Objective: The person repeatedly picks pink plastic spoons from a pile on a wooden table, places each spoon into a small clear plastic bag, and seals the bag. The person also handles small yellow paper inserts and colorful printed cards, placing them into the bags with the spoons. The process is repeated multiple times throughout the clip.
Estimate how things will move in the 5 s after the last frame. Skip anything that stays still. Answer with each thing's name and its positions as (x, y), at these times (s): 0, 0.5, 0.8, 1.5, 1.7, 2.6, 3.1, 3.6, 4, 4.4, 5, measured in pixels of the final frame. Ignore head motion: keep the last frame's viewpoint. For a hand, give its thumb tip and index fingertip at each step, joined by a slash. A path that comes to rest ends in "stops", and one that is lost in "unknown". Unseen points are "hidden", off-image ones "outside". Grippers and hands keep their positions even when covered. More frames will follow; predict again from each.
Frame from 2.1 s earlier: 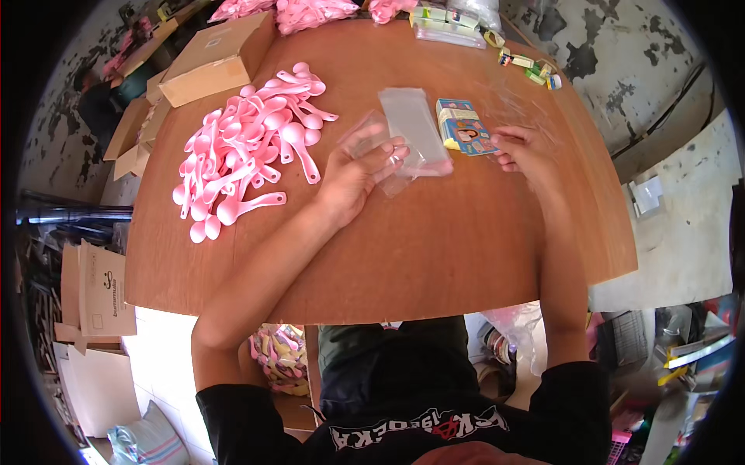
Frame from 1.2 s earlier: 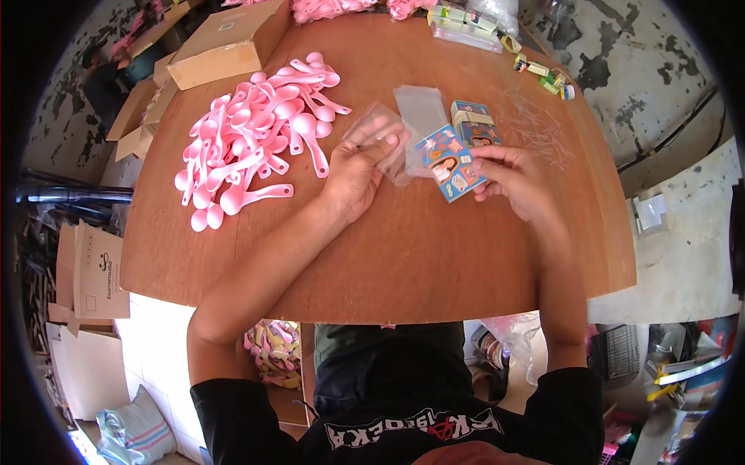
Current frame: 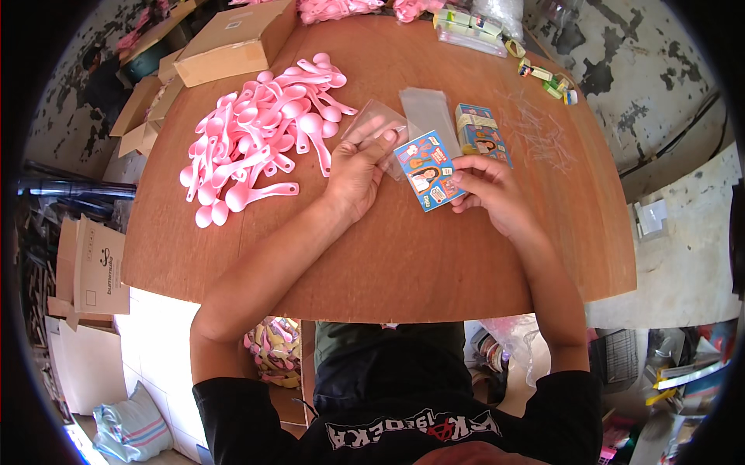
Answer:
clear plastic bag: (380, 137) (380, 140) (382, 139) (383, 136) (379, 134) (408, 149) (404, 137) (409, 135) (416, 145) (414, 142) (416, 136)
blue printed card with yellow back: (431, 171) (434, 167) (436, 166) (423, 175) (427, 171) (412, 149) (403, 136) (409, 135) (414, 138) stops
left hand: (390, 132)/(383, 119) (392, 133)/(382, 118) (393, 133)/(375, 119) (396, 134)/(383, 117) (385, 130)/(374, 112) (427, 168)/(426, 148) (433, 168)/(436, 158) (435, 171)/(440, 167) (439, 179)/(441, 166) (438, 176)/(442, 163) (448, 193)/(449, 177)
right hand: (457, 173)/(449, 168) (459, 170)/(452, 165) (461, 169)/(454, 164) (449, 177)/(443, 174) (453, 175)/(446, 169) (451, 173)/(446, 150) (445, 180)/(440, 154) (442, 181)/(434, 169) (443, 181)/(433, 177) (436, 194)/(432, 177) (449, 173)/(443, 178)

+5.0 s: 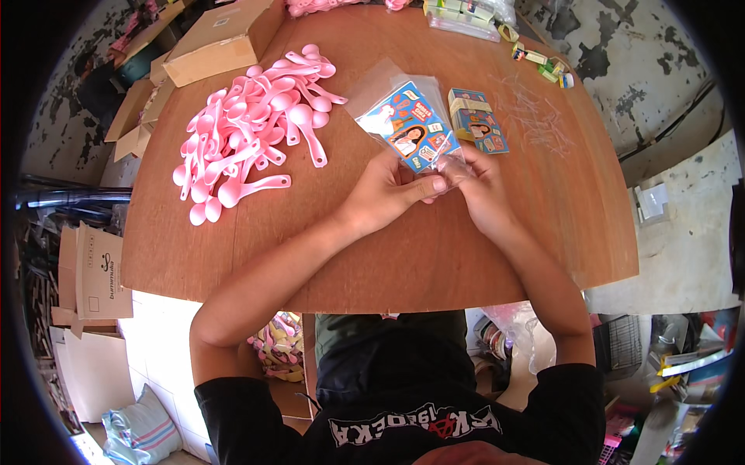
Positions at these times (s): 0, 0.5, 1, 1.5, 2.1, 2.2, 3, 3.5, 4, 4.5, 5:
clear plastic bag: (407, 122) (399, 139) (427, 165) (411, 162) (404, 203) (406, 196) (384, 156) (367, 142) (380, 153) (408, 161) (411, 171)
blue printed card with yellow back: (410, 127) (407, 141) (407, 153) (390, 146) (382, 115) (381, 111) (361, 126) (345, 121) (358, 130) (378, 149) (378, 146)
pink plastic spoon: (309, 133) (309, 133) (309, 133) (309, 133) (294, 122) (308, 118) (445, 99) (433, 200) (427, 185) (430, 189) (432, 188)
left hand: (442, 178)/(443, 162) (393, 130)/(410, 128) (406, 137)/(423, 130) (400, 136)/(419, 122) (386, 125)/(405, 119) (381, 118)/(404, 116) (330, 91)/(381, 100) (306, 96)/(355, 98) (322, 101)/(375, 106) (341, 112)/(395, 126) (332, 110)/(387, 122)
right hand: (443, 159)/(437, 163) (437, 158)/(430, 163) (437, 159)/(430, 157) (431, 170)/(439, 157) (321, 158)/(305, 151) (308, 150)/(299, 140) (462, 125)/(469, 114) (465, 224)/(463, 221) (461, 226)/(453, 220) (466, 217)/(466, 219) (463, 228)/(464, 227)

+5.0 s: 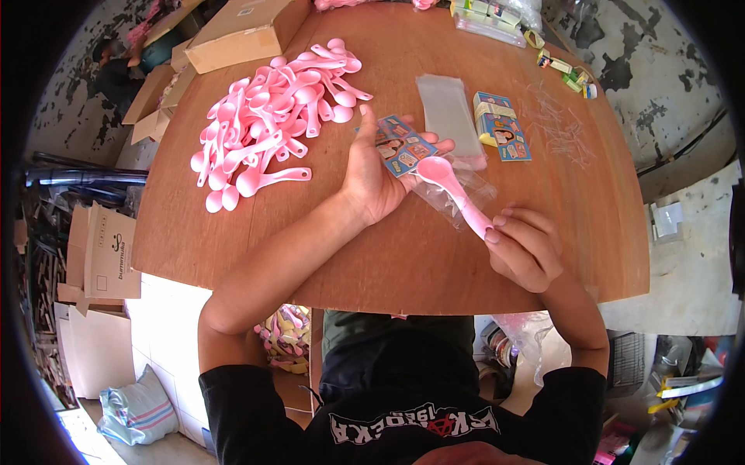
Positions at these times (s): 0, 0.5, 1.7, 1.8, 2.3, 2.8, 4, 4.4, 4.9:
clear plastic bag: (433, 172) (443, 180) (473, 217) (463, 219) (444, 237) (446, 236) (452, 198) (445, 171) (466, 118)
blue printed card with yellow back: (402, 145) (422, 153) (460, 254) (450, 251) (429, 264) (425, 266) (439, 231) (432, 209) (463, 150)
pink plastic spoon: (454, 192) (451, 189) (468, 217) (459, 213) (445, 231) (447, 232) (442, 201) (439, 183) (451, 125)
left hand: (357, 106)/(411, 122) (377, 107)/(442, 131) (468, 162)/(479, 139) (463, 157)/(474, 148) (459, 189)/(466, 172) (448, 201)/(468, 179) (445, 167)/(452, 133) (441, 154)/(440, 119) (452, 170)/(420, 80)
right hand: (482, 234)/(484, 234) (482, 217)/(486, 218) (488, 135)/(479, 116) (486, 140)/(480, 123) (478, 177)/(479, 164) (498, 162)/(500, 156) (625, 137)/(613, 125) (550, 143)/(550, 127) (502, 114)/(498, 108)

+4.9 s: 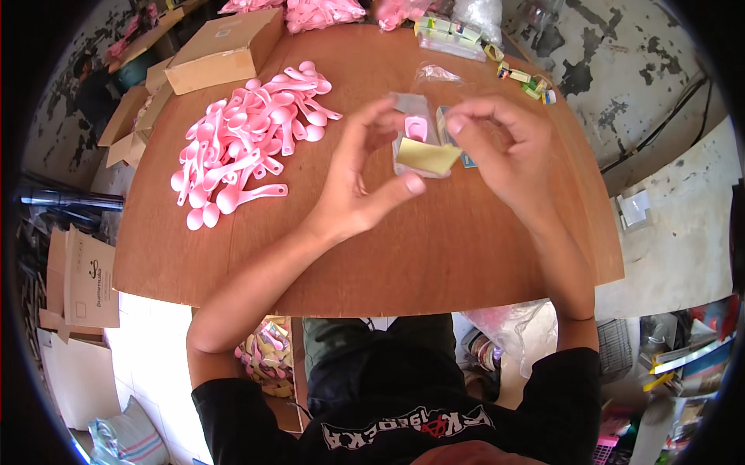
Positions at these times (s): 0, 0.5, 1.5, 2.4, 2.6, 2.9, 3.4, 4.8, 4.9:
clear plastic bag: (428, 128) (426, 168) (438, 209) (429, 207) (420, 183) (348, 391) hidden hidden hidden
blue printed card with yellow back: (427, 156) (424, 201) (436, 224) (427, 219) (420, 191) (332, 397) hidden hidden hidden
pink plastic spoon: (416, 135) (414, 171) (421, 192) (415, 179) (401, 150) hidden hidden hidden hidden
clear plastic bag: hidden hidden hidden hidden hidden (419, 133) (411, 135) (360, 148) (353, 146)
blue printed card with yellow back: hidden (470, 137) (470, 137) (470, 137) (470, 137) (470, 137) (470, 137) (466, 156) (456, 162)
left hand: (418, 174)/(387, 97) (427, 184)/(420, 138) (410, 176)/(427, 172) (417, 191)/(421, 170) (408, 180)/(410, 139) (333, 381)/(362, 372) (359, 395)/(372, 370) (378, 161)/(388, 157) (379, 159)/(388, 155)
right hand: (460, 122)/(457, 117) (456, 162)/(449, 150) (471, 182)/(462, 179) (457, 186)/(455, 172) (454, 183)/(457, 155) (456, 175)/(456, 160) (411, 194)/(418, 164) (485, 159)/(481, 157) (476, 162)/(469, 159)

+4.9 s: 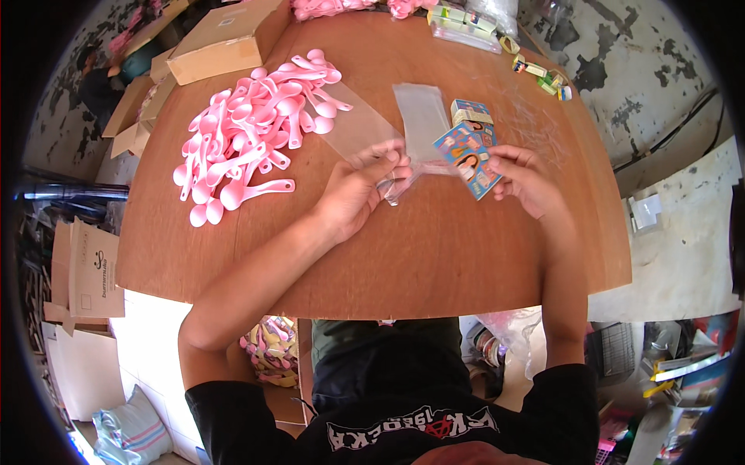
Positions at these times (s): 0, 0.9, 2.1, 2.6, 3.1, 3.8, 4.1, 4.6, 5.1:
clear plastic bag: (363, 139) (356, 132) (381, 136) (384, 188) (372, 145) (407, 144) (395, 161) (406, 172) (406, 179)
blue printed card with yellow back: (471, 159) (421, 172) (385, 150) (391, 182) (397, 164) (425, 162) (409, 174) (415, 183) (412, 182)
left hand: (391, 154)/(400, 149) (377, 138)/(385, 132) (420, 178)/(427, 169) (418, 176)/(429, 179) (428, 192)/(432, 207) (431, 185)/(434, 179) (403, 163)/(422, 158) (420, 177)/(436, 160) (412, 170)/(431, 154)
right hand: (492, 160)/(484, 156) (449, 182)/(445, 165) (440, 204)/(442, 153) (448, 198)/(442, 155) (439, 193)/(429, 182) (456, 178)/(441, 173) (439, 193)/(426, 185) (430, 206)/(417, 205) (420, 209)/(414, 208)

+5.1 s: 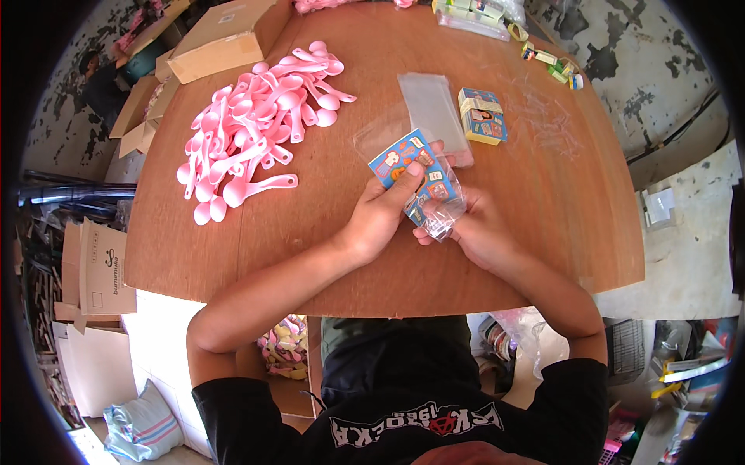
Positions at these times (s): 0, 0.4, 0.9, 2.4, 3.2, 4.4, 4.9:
clear plastic bag: (412, 172) (415, 173) (401, 176) (394, 182) (367, 161) (383, 160) (376, 160)
blue printed card with yellow back: (413, 177) (411, 169) (392, 157) (379, 143) (342, 128) (358, 132) (352, 129)
pink plastic spoon: (333, 91) (333, 91) (333, 91) (340, 90) (442, 148) (392, 198) (384, 197)
left hand: (417, 162)/(438, 145) (429, 176)/(445, 159) (411, 157)/(439, 148) (396, 145)/(411, 134) (341, 103)/(369, 111) (330, 110)/(384, 117) (315, 111)/(378, 113)
right hand: (427, 203)/(421, 202) (431, 198)/(424, 202) (436, 213)/(444, 203) (361, 101)/(361, 93) (478, 166)/(472, 152) (431, 238)/(411, 239) (431, 232)/(414, 238)

